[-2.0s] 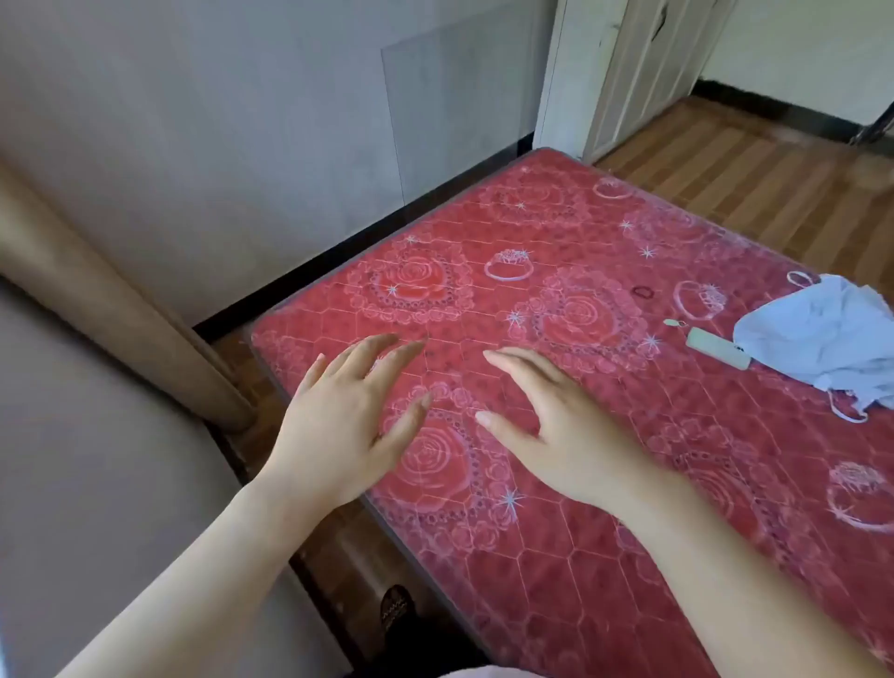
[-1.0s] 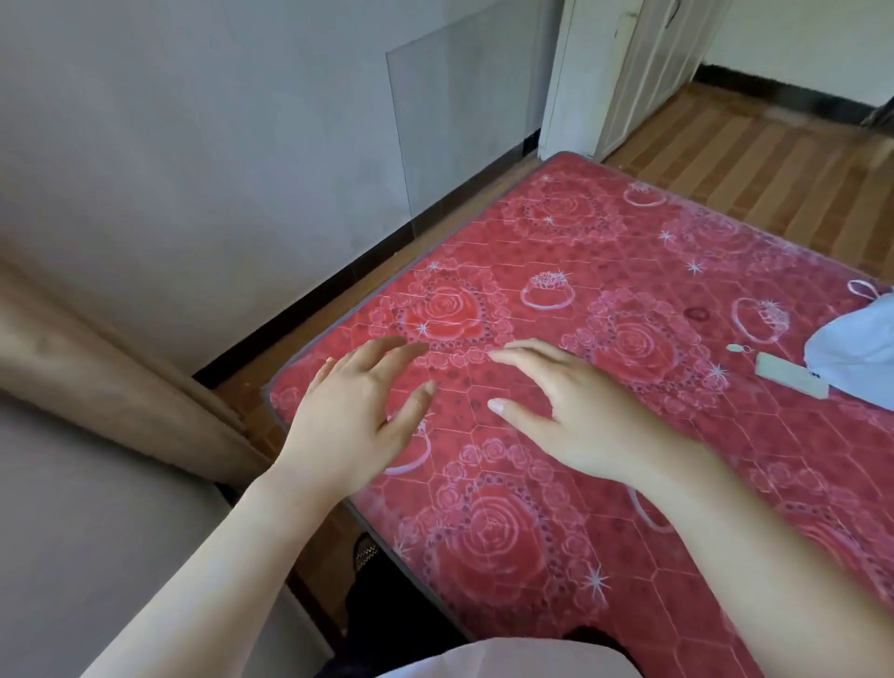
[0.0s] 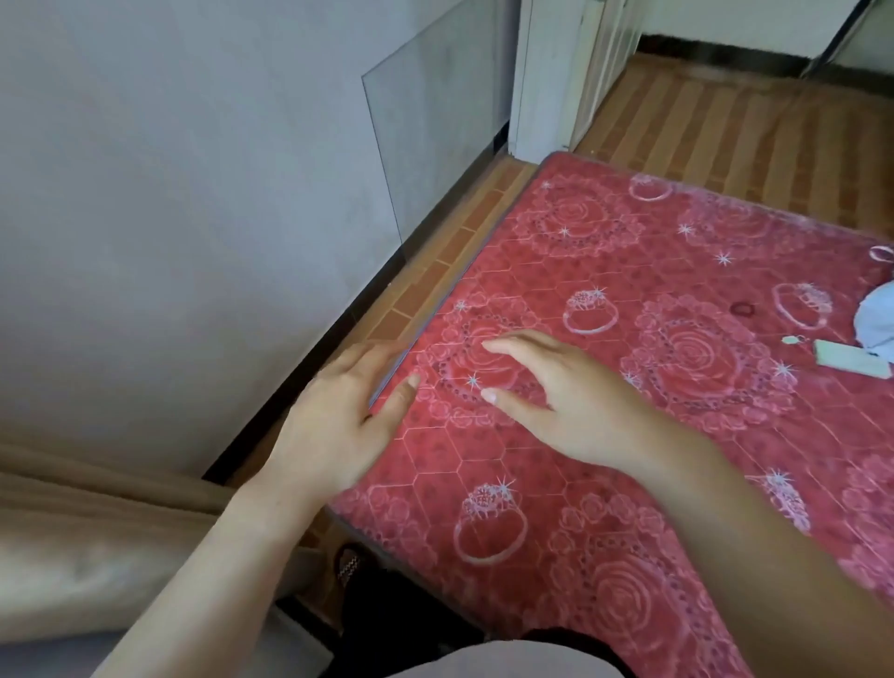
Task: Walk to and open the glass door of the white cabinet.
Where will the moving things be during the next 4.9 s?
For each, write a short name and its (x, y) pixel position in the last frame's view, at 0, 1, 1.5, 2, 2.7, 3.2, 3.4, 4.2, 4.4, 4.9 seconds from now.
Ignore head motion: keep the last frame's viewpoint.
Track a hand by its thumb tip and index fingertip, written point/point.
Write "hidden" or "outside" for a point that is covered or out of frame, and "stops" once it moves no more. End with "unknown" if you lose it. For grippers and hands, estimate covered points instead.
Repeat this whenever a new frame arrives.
left hand: (416, 376)/(415, 342) (185, 255)/(203, 235) (63, 164)/(100, 158) (154, 142)/(184, 139) (379, 37)/(394, 34) (440, 1)/(452, 2) outside outside outside outside
right hand: (481, 387)/(474, 333) (217, 282)/(240, 258) (102, 190)/(133, 177) (180, 170)/(205, 162) (388, 53)/(404, 52) (449, 9)/(463, 10) outside outside outside outside

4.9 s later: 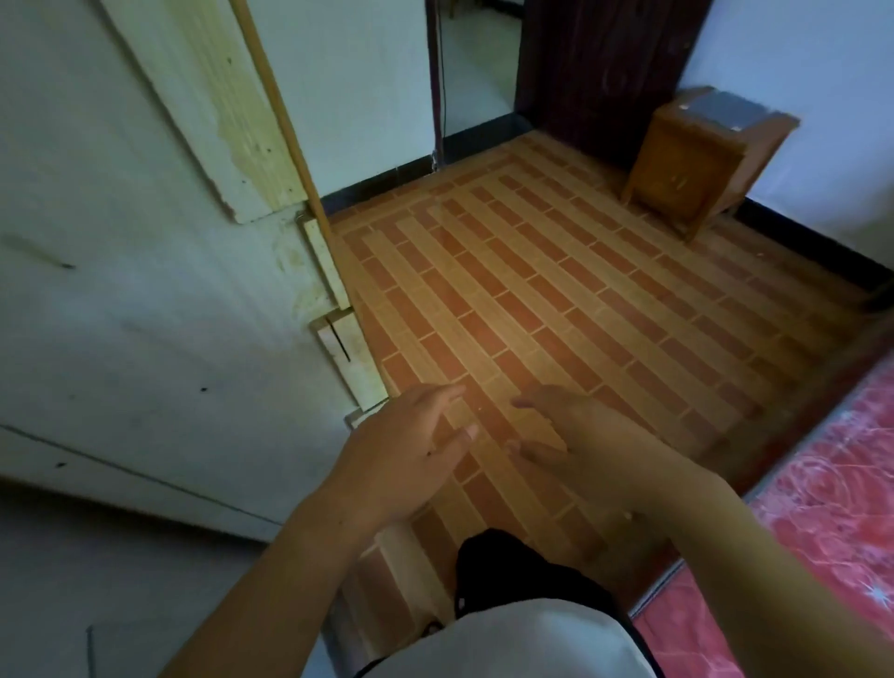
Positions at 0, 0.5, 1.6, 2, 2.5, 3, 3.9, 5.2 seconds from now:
left hand: (480, 423)/(474, 376) (540, 201)/(528, 186) (430, 60)/(420, 56) (346, 39)/(334, 39) outside outside outside outside
right hand: (504, 440)/(499, 390) (554, 227)/(547, 208) (441, 73)/(434, 67) (361, 46)/(348, 41) outside outside outside outside

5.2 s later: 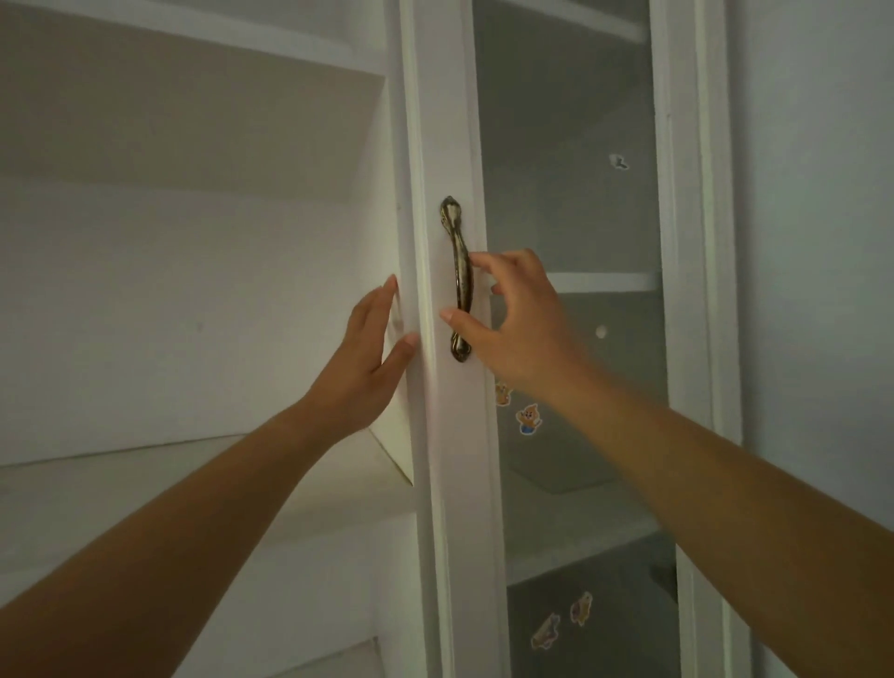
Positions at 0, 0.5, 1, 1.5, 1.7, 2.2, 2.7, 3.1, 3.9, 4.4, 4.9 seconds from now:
white-framed glass cabinet door: (570, 287) (571, 279) (569, 283) (570, 289) (571, 288) (569, 278) (575, 276) (584, 277) (591, 268) (680, 240) (776, 226)
left hand: (418, 331)/(394, 275) (418, 339)/(391, 281) (417, 341)/(385, 282) (413, 342)/(389, 283) (414, 340)/(389, 282) (415, 341)/(389, 283) (415, 341)/(383, 282) (414, 340)/(393, 284) (413, 273)/(402, 206) (655, 167)/(629, 79) (893, 102)/outside
right hand: (443, 305)/(465, 249) (447, 300)/(467, 235) (447, 303)/(466, 234) (445, 307)/(462, 237) (446, 306)/(465, 235) (446, 308)/(462, 240) (469, 303)/(478, 235) (478, 303)/(494, 224) (509, 300)/(527, 215) (680, 286)/(704, 172) outside

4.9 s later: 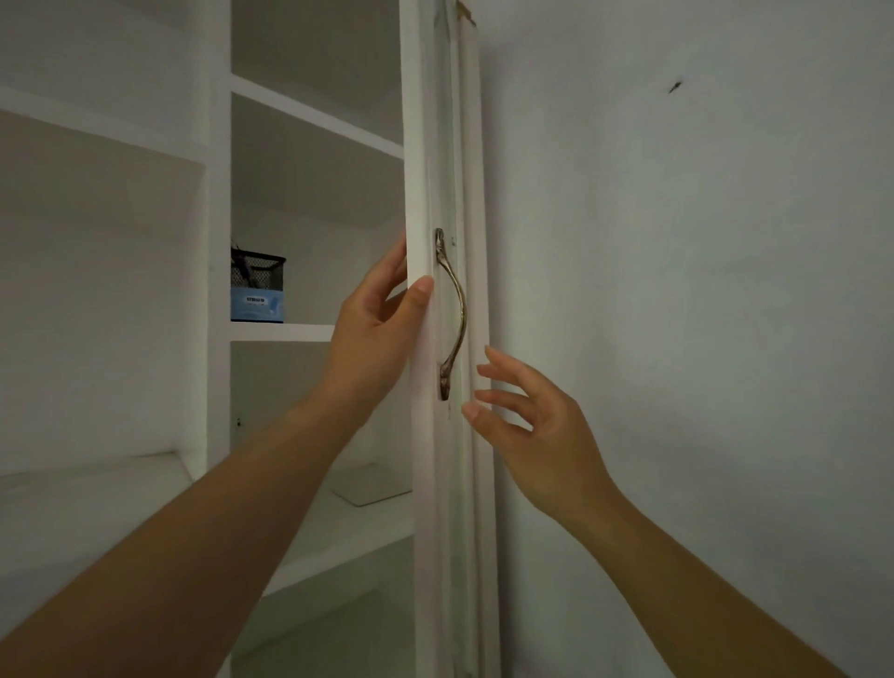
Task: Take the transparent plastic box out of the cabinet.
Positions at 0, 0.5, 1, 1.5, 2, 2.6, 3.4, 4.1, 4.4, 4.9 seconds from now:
white-framed glass cabinet door: (447, 315) (487, 320) (505, 322) (522, 320) (521, 322) (523, 329) (560, 336) stops
left hand: (427, 276)/(416, 222) (588, 280)/(559, 225) (653, 320)/(626, 263) (719, 359)/(675, 296) (731, 380)/(691, 319) (736, 390)/(701, 324) (460, 470)/(456, 424) (365, 449)/(358, 430) (341, 417)/(324, 403) (347, 434)/(326, 408)
right hand: (466, 399)/(484, 340) (589, 492)/(587, 426) (655, 512)/(672, 451) (701, 521)/(720, 465) (715, 527)/(736, 470) (716, 525)/(737, 469) (482, 502)/(487, 464) (373, 458)/(379, 432) (362, 408)/(367, 386) (348, 414)/(350, 395)

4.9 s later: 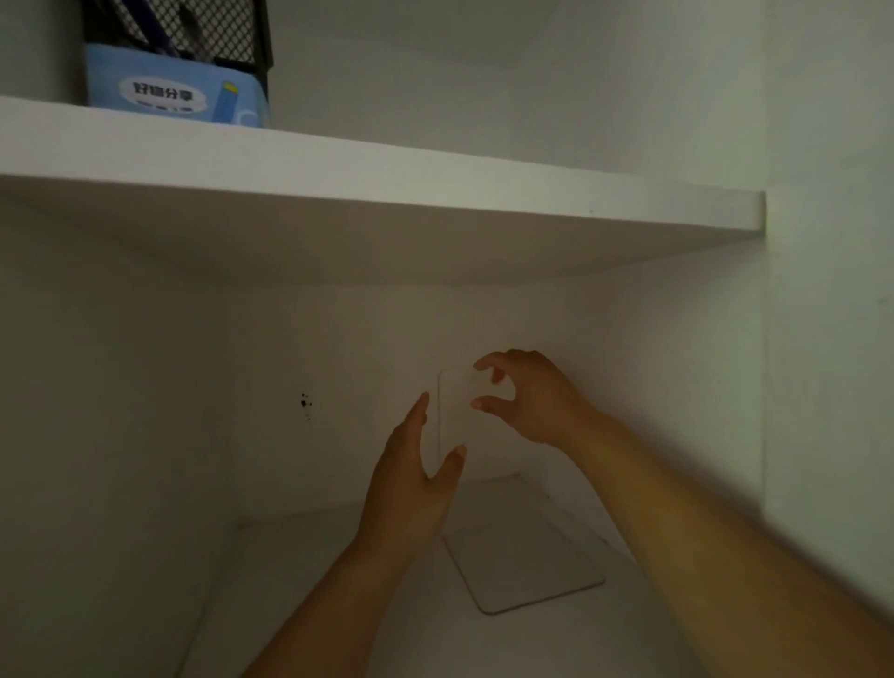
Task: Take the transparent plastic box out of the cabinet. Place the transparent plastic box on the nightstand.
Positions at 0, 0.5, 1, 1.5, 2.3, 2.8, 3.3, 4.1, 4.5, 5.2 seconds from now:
transparent L-shaped plastic box (stand): (506, 489) (509, 502) (532, 575) outside hidden hidden hidden hidden hidden hidden
left hand: (463, 445)/(427, 388) (468, 454)/(441, 401) (465, 507)/(445, 430) outside/(435, 543) unknown
right hand: (469, 401)/(473, 364) (475, 401)/(475, 367) (497, 425)/(489, 386) (565, 509)/(542, 467) unknown

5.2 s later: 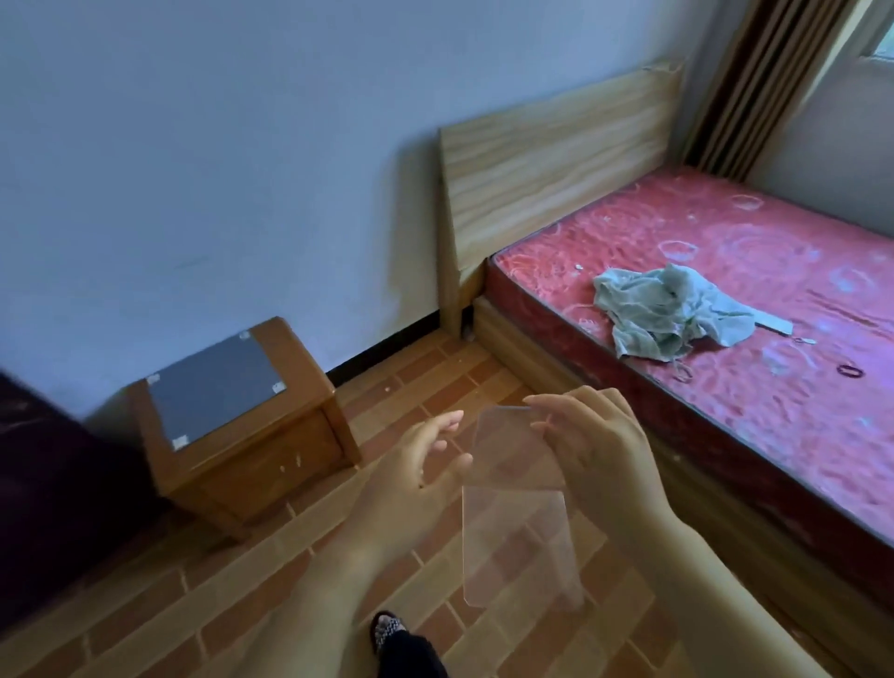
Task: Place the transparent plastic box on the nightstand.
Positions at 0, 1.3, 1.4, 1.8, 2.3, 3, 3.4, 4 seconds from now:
transparent L-shaped plastic box (stand): (517, 503) (246, 238) (242, 239) (233, 266) (259, 321) (263, 334) stops
left hand: (478, 447)/(467, 403) (216, 221)/(214, 208) (210, 222)/(207, 207) (200, 253)/(199, 239) (240, 332)/(237, 322) (256, 355)/(247, 344) stops
right hand: (539, 423)/(526, 403) (253, 205)/(242, 199) (249, 208)/(237, 201) (240, 237)/(229, 233) (256, 296)/(248, 292) (251, 306)/(245, 295) (273, 340)/(269, 325) (272, 362)/(270, 345)

